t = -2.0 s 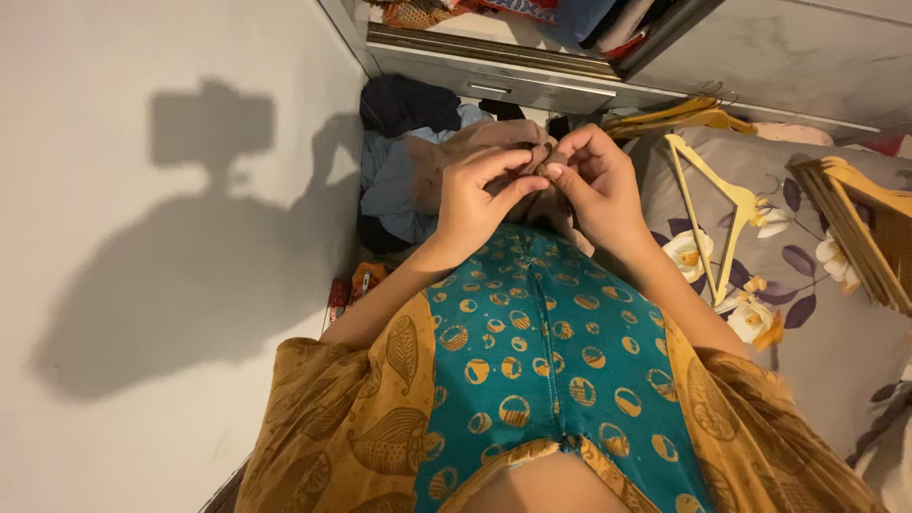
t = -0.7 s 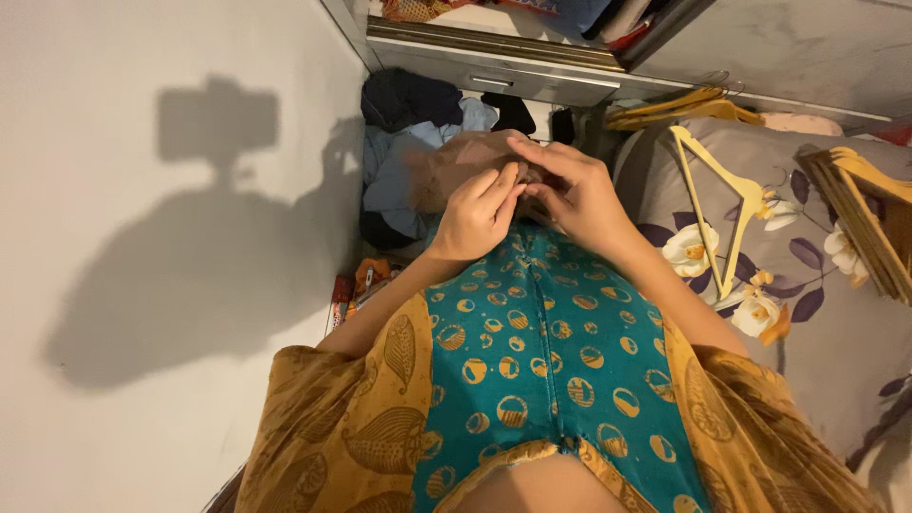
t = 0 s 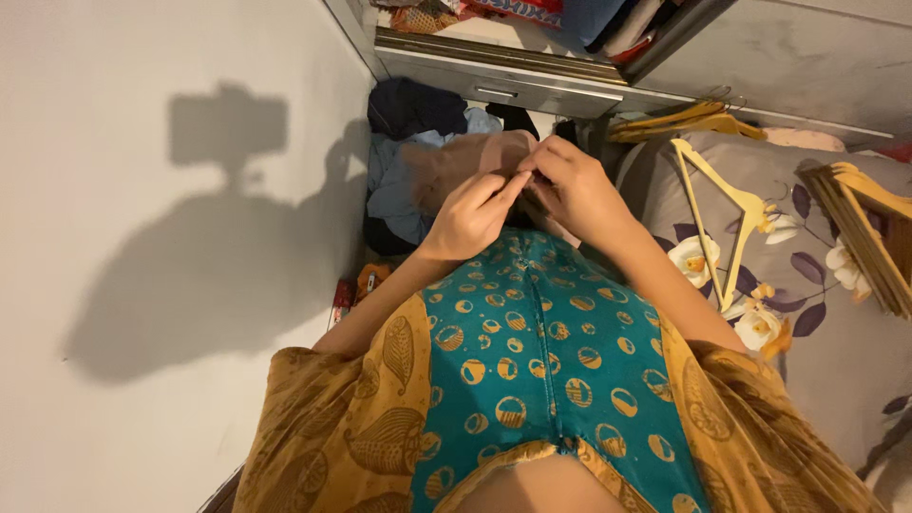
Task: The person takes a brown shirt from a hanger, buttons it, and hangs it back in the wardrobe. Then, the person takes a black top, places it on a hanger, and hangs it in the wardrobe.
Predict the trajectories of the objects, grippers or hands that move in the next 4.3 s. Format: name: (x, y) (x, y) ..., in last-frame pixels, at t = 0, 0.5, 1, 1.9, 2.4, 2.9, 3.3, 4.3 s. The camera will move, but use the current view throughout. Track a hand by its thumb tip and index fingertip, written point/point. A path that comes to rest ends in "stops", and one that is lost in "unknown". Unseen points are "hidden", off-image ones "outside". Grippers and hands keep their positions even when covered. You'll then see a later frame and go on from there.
brown collared shirt: (470, 160) (472, 161) (498, 175) (494, 205) (506, 159) (518, 111) (540, 94) (516, 161)
left hand: (507, 200)/(524, 174) (504, 190)/(512, 181) (507, 195)/(491, 136) (454, 185)/(454, 178) (485, 177)/(493, 175) (457, 113)/(462, 109) (461, 95)/(460, 109) (470, 134)/(449, 147)
right hand: (528, 183)/(526, 168) (511, 194)/(515, 180) (536, 197)/(530, 183) (539, 232)/(523, 221) (519, 235)/(506, 225) (545, 141)/(564, 107) (548, 144)/(546, 125) (589, 164)/(591, 162)

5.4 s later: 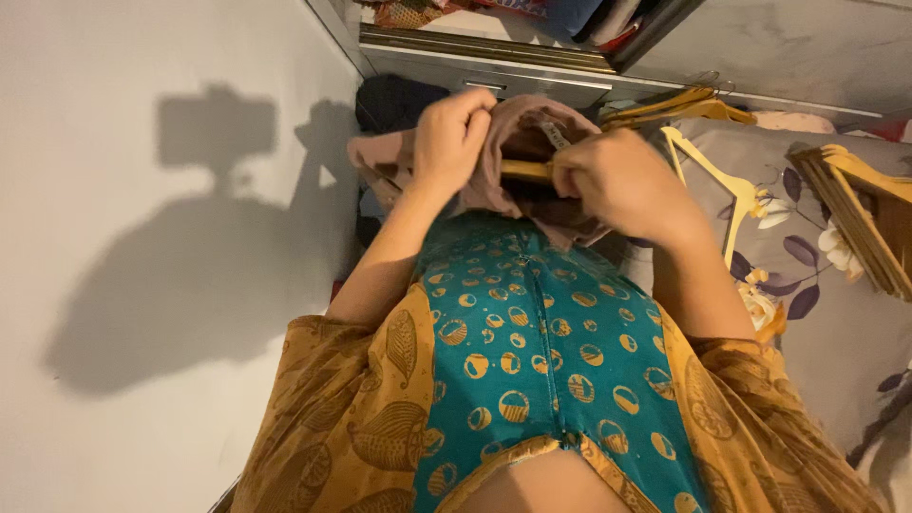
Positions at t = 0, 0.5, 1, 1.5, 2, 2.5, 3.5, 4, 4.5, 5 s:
brown collared shirt: (492, 171) (512, 162) (492, 160) (515, 203) (505, 181) (492, 155) (498, 186) (519, 185) (528, 194) (521, 201)
wooden hanger: (527, 170) (590, 149) (566, 155) (525, 151) (500, 103) (480, 70) (501, 104) (544, 105) (540, 111) (527, 122)
left hand: (488, 107)/(489, 100) (389, 98)/(389, 80) (360, 69)/(341, 104) (500, 134)/(471, 127) (452, 67)/(430, 80) (420, 46)/(399, 52) (447, 84)/(431, 94) (461, 111)/(439, 101) (487, 149)/(434, 149) (478, 162)/(424, 168)
right hand: (576, 175)/(564, 180) (666, 114)/(648, 138) (609, 154)/(605, 153) (556, 75)/(559, 79) (584, 131)/(593, 122) (583, 124)/(576, 120) (576, 144)/(611, 112) (580, 118)/(612, 111) (580, 116)/(609, 126) (603, 161)/(599, 118)

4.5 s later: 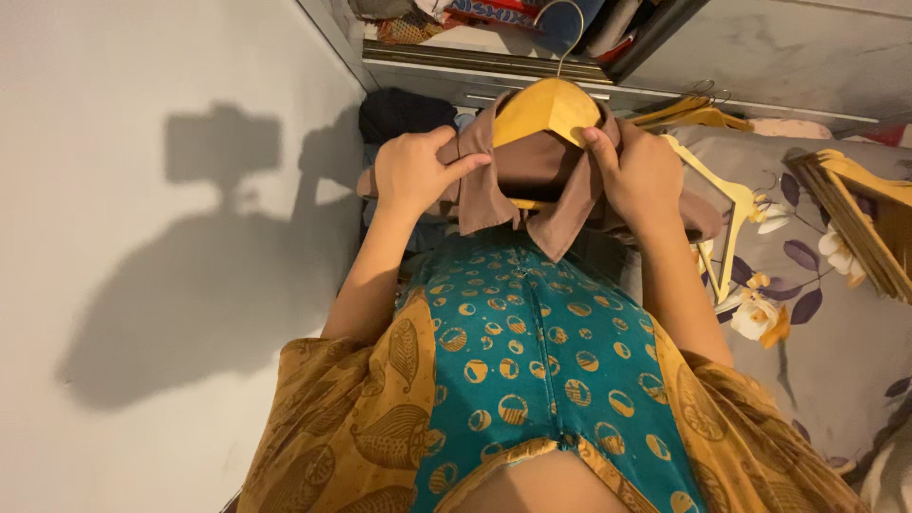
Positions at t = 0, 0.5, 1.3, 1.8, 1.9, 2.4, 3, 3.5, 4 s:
brown collared shirt: (530, 207) (523, 212) (525, 183) (619, 106) (623, 102) (615, 94) (621, 85) (632, 27) outside
wooden hanger: (544, 125) (531, 136) (535, 80) outside outside outside outside outside outside
left hand: (490, 161)/(439, 159) (481, 173)/(429, 178) (467, 123)/(420, 121) outside outside outside outside outside outside
right hand: (583, 131)/(613, 142) (605, 176)/(602, 134) (617, 130)/(653, 116) outside/(889, 21) outside/(881, 36) outside outside/(903, 10) outside outside

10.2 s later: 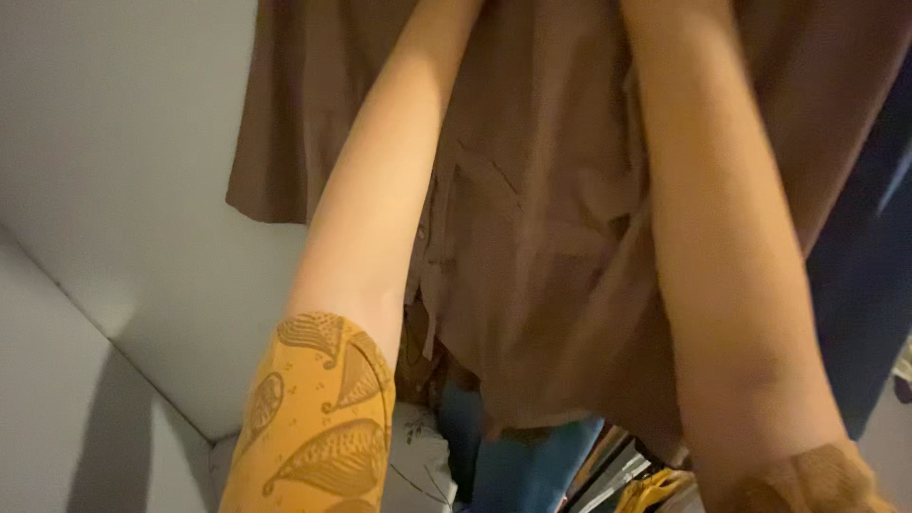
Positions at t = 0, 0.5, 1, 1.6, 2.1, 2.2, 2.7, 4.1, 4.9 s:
brown collared shirt: hidden (519, 238) (491, 259) (491, 259) (491, 259) (491, 259) (491, 259) hidden hidden

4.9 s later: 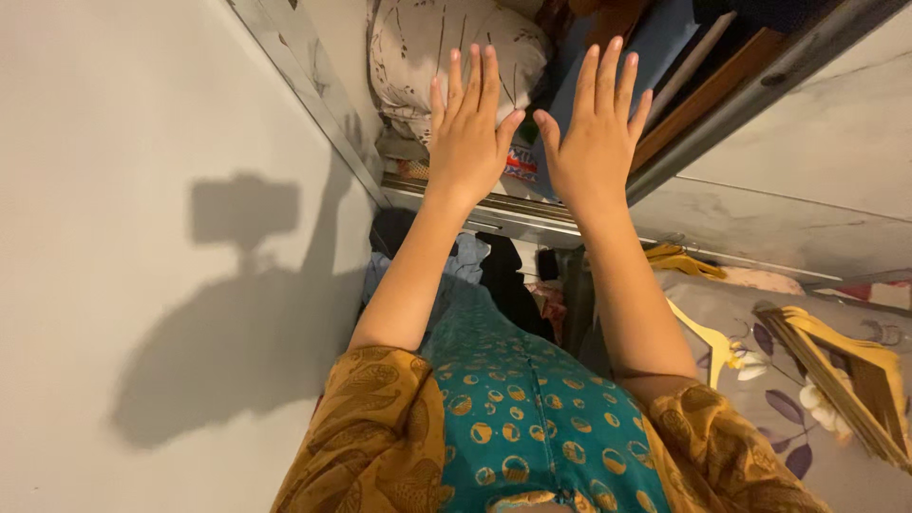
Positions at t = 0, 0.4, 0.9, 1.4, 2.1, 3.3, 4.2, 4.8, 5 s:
left hand: (522, 112)/(489, 49) (522, 130)/(474, 63) (517, 144)/(473, 81) (515, 165)/(481, 102) (494, 307)/(468, 248) (559, 362)/(524, 302) (544, 362)/(513, 305) (552, 373)/(538, 314) (534, 372)/(530, 314)
right hand: (537, 115)/(599, 49) (539, 128)/(597, 59) (533, 144)/(594, 79) (532, 171)/(590, 114) (502, 313)/(554, 259) (567, 364)/(609, 308) (561, 369)/(608, 317) (559, 372)/(608, 328) (539, 369)/(592, 335)

